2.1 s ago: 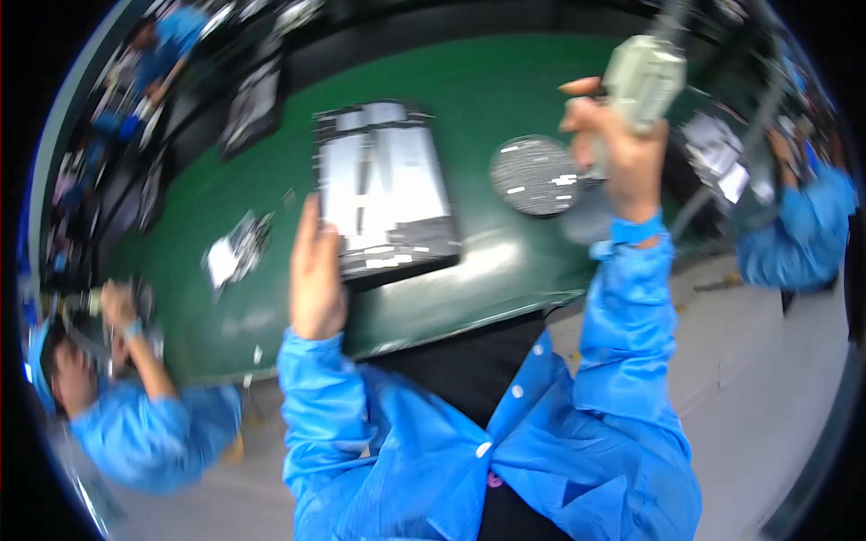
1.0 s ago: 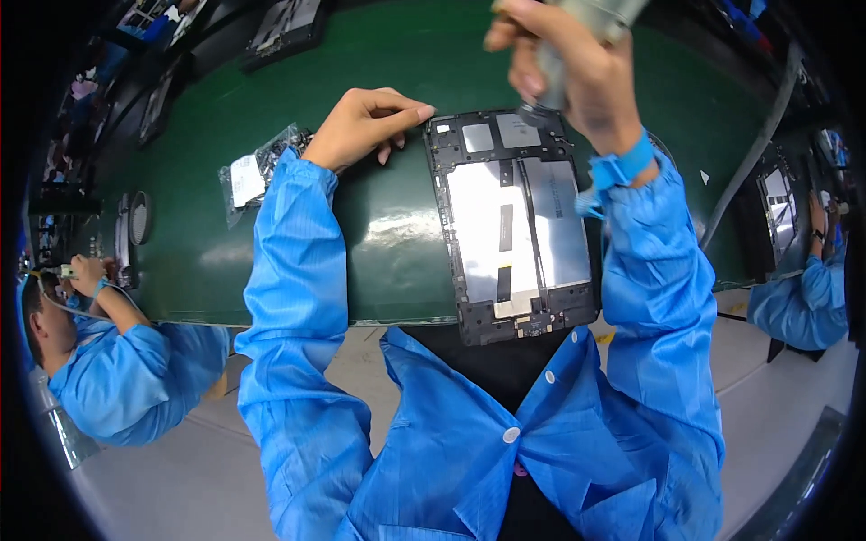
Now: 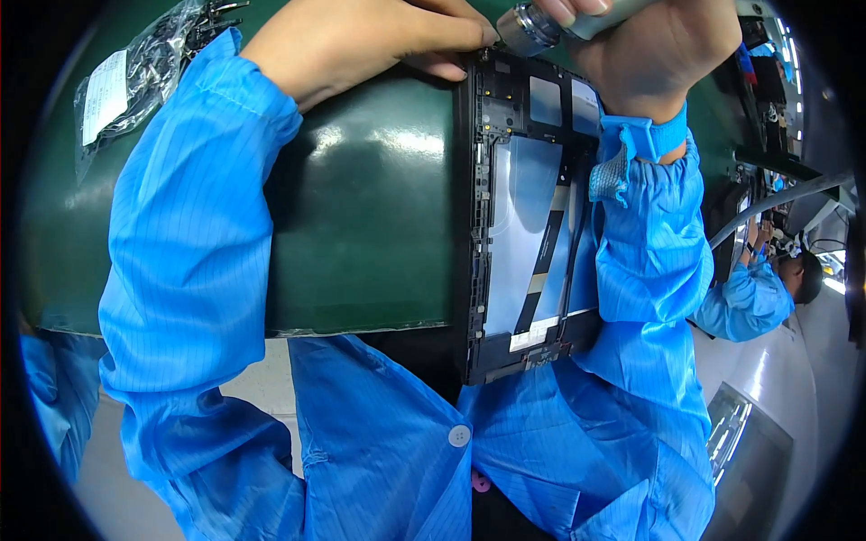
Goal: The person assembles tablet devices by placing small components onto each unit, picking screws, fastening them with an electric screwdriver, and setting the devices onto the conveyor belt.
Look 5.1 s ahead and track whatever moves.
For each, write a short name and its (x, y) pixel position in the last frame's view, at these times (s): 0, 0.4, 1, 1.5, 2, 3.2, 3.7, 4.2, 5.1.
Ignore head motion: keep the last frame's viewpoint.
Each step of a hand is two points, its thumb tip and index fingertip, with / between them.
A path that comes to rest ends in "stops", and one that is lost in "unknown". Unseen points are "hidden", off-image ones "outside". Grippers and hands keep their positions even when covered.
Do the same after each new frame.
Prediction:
electric screwdriver: (575, 14) (570, 18) (542, 30) outside outside outside (547, 23) (530, 23) outside
open tablet with silver panels: (530, 223) (533, 220) (529, 224) (526, 230) (519, 225) (522, 232) (519, 233) (515, 228) (512, 224)
left hand: (487, 33)/(482, 42) (493, 30)/(485, 41) (488, 31)/(490, 40) (457, 48)/(460, 54) (451, 37)/(458, 43) (464, 36)/(464, 40) (456, 29)/(461, 34) (448, 25)/(453, 31) (447, 35)/(447, 43)

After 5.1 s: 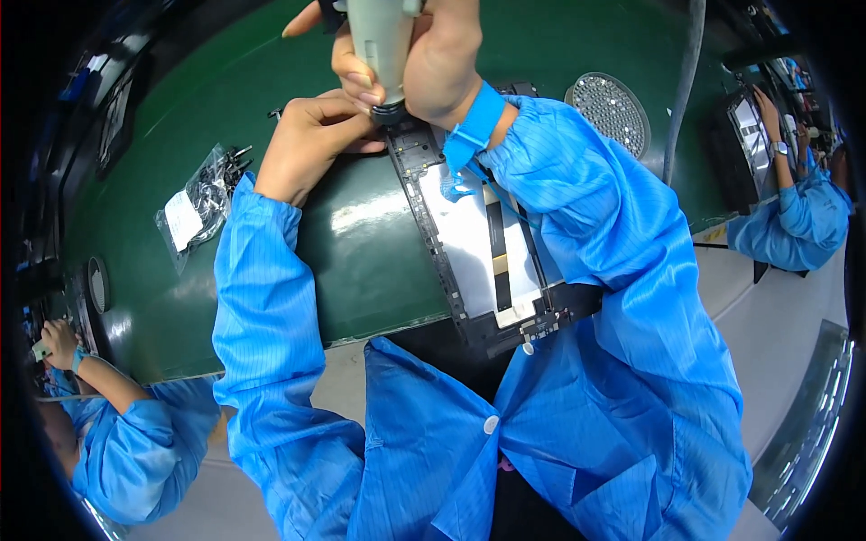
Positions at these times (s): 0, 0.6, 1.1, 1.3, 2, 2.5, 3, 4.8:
electric screwdriver: (382, 41) (372, 42) (360, 40) (367, 37) (415, 9) outside outside hidden
open tablet with silver panels: (484, 233) (482, 236) (482, 235) (485, 233) (493, 230) (499, 224) (512, 233) (512, 233)
left hand: (370, 121)/(378, 123) (369, 122)/(376, 121) (367, 123)/(375, 123) (369, 120)/(377, 121) (387, 113)/(393, 115) (384, 120)/(383, 110) (415, 124)/(403, 86) (463, 146)/(458, 128)
right hand: outside/(306, 2) outside/(306, 10) outside outside/(300, 14) outside outside outside unknown

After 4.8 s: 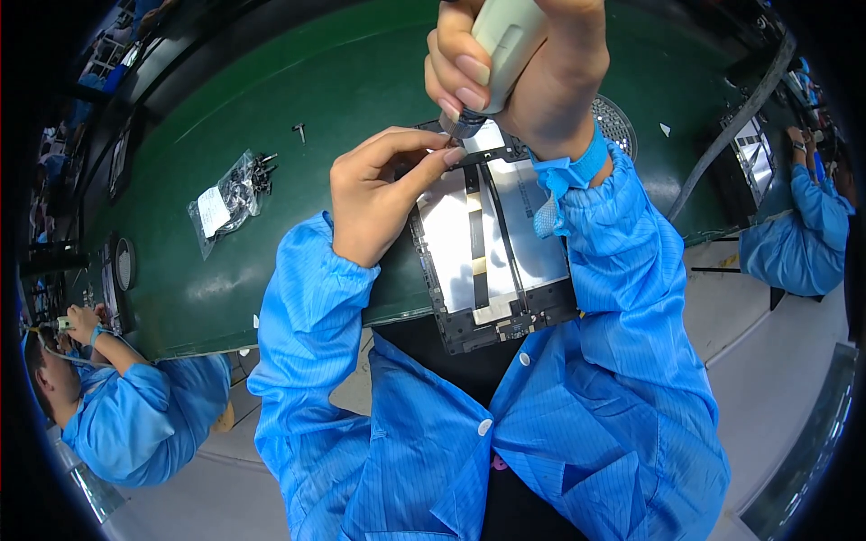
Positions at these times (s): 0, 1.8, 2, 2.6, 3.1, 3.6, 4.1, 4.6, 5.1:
electric screwdriver: hidden (476, 49) (426, 67) (398, 82) (402, 113) (407, 121) (391, 129) (396, 126) (403, 123)
open tablet with silver panels: (487, 237) (487, 237) (488, 239) (475, 236) (471, 236) (461, 238) (466, 238) (488, 237) (494, 240)
small dark component: (453, 141) (417, 126) (432, 134) (434, 137) hidden hidden hidden hidden hidden
left hand: (448, 158)/(443, 143) (405, 124)/(415, 130) (421, 131)/(427, 127) (422, 135)/(430, 128) (411, 132)/(419, 123) (412, 132)/(425, 131) (411, 132)/(423, 134) stops

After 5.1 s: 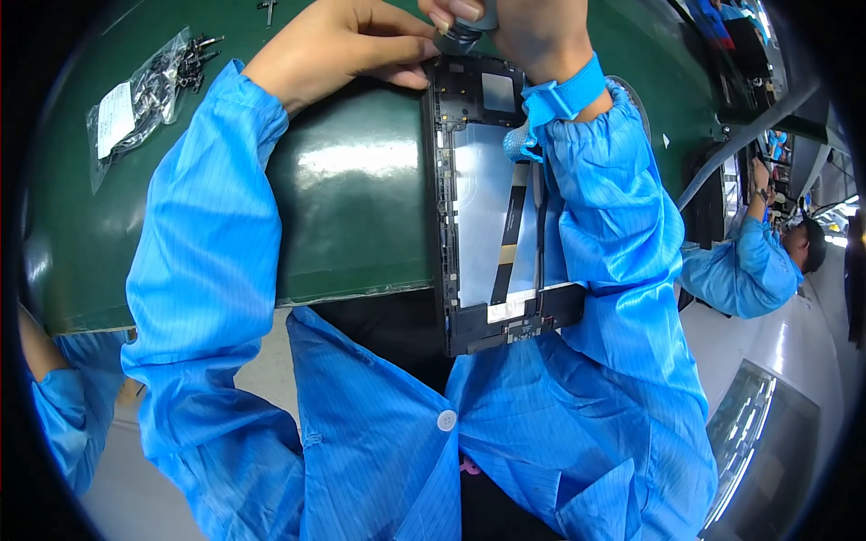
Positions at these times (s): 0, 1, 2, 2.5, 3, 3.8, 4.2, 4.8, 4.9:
electric screwdriver: (471, 22) (748, 101) (717, 113) (708, 119) (700, 116) (720, 120) (757, 149) (760, 200) (759, 203)
open tablet with silver panels: (503, 207) (400, 51) outside stops
open tablet with silver panels: hidden (719, 178) (719, 178) (719, 178) (719, 178) (719, 178) (719, 178) (716, 152) (735, 138)
left hand: (411, 48)/(415, 53) (430, 155)/(438, 74) outside (578, 172)/(609, 61) unknown
right hand: outside (750, 64)/(730, 42) (697, 81)/(676, 64) (690, 83)/(665, 69) (683, 77)/(661, 68) (696, 88)/(672, 60) (738, 135)/(730, 125) (746, 201)/(742, 189) (745, 205)/(742, 191)

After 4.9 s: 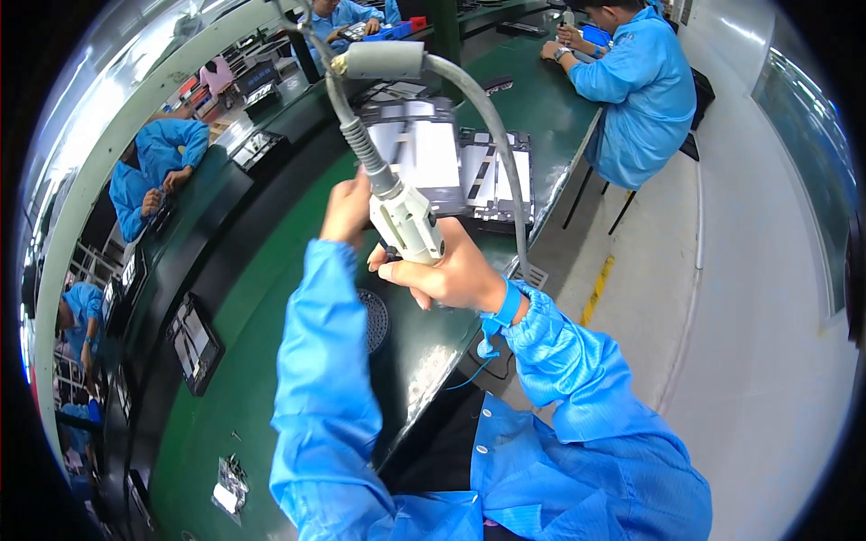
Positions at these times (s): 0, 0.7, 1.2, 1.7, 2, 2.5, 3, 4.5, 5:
electric screwdriver: (403, 223) (261, 301) (226, 329) (218, 327) (223, 346) (241, 380) (237, 425) (248, 431) (241, 426)
open tablet with silver panels: (413, 151) (308, 441) (312, 439) (312, 439) (312, 439) (312, 439) (333, 449) (335, 452) (348, 438)
small T-shaped component: (235, 436) (235, 436) (242, 439) (252, 399) (257, 400) (261, 401) hidden hidden hidden
left hand: (359, 172)/(372, 192) (322, 468)/(306, 468) (238, 440)/(233, 435) (250, 410)/(253, 403) (253, 409)/(257, 402) (257, 410)/(258, 402) (274, 416)/(278, 405) (271, 416)/(279, 412) (266, 420)/(268, 412)
right hand: (383, 275)/(376, 267) (255, 331)/(249, 331) (220, 354)/(224, 360) (215, 349)/(212, 355) (211, 356)/(212, 361) (203, 369)/(203, 369) (196, 419)/(200, 417) (202, 423)/(222, 428) (201, 424)/(209, 423)

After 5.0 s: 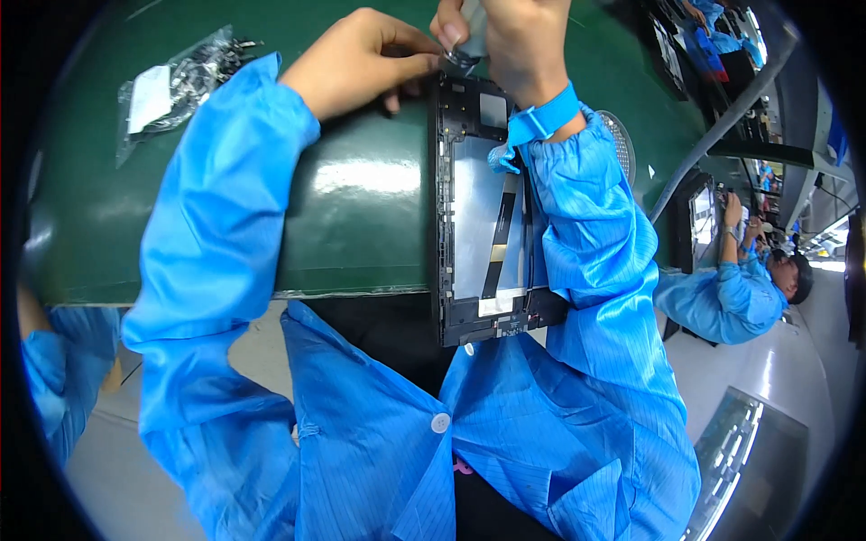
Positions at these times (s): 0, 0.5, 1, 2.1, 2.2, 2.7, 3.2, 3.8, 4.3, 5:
electric screwdriver: (470, 34) (702, 100) (697, 136) (653, 113) (656, 122) (648, 128) (649, 128) (676, 132) (678, 128) (702, 136)
open tablet with silver panels: (498, 210) (452, 140) outside outside stops
open tablet with silver panels: hidden hidden hidden hidden hidden hidden hidden (617, 22) (609, 3) (489, 158)
left hand: (422, 62)/(421, 59) (443, 251)/(443, 175) outside (544, 194)/(570, 94) (539, 184)/(568, 89) (418, 46)/(410, 43) (413, 37)/(412, 31) (614, 16)/outside outside (238, 100)/(175, 100)
right hand: outside (695, 74)/(682, 43) (671, 113)/(663, 92) (634, 88)/(622, 81) (640, 94)/(628, 86) (635, 97)/(618, 89) (634, 97)/(620, 71) (645, 114)/(642, 93) (642, 101)/(644, 89) (662, 107)/(645, 77)

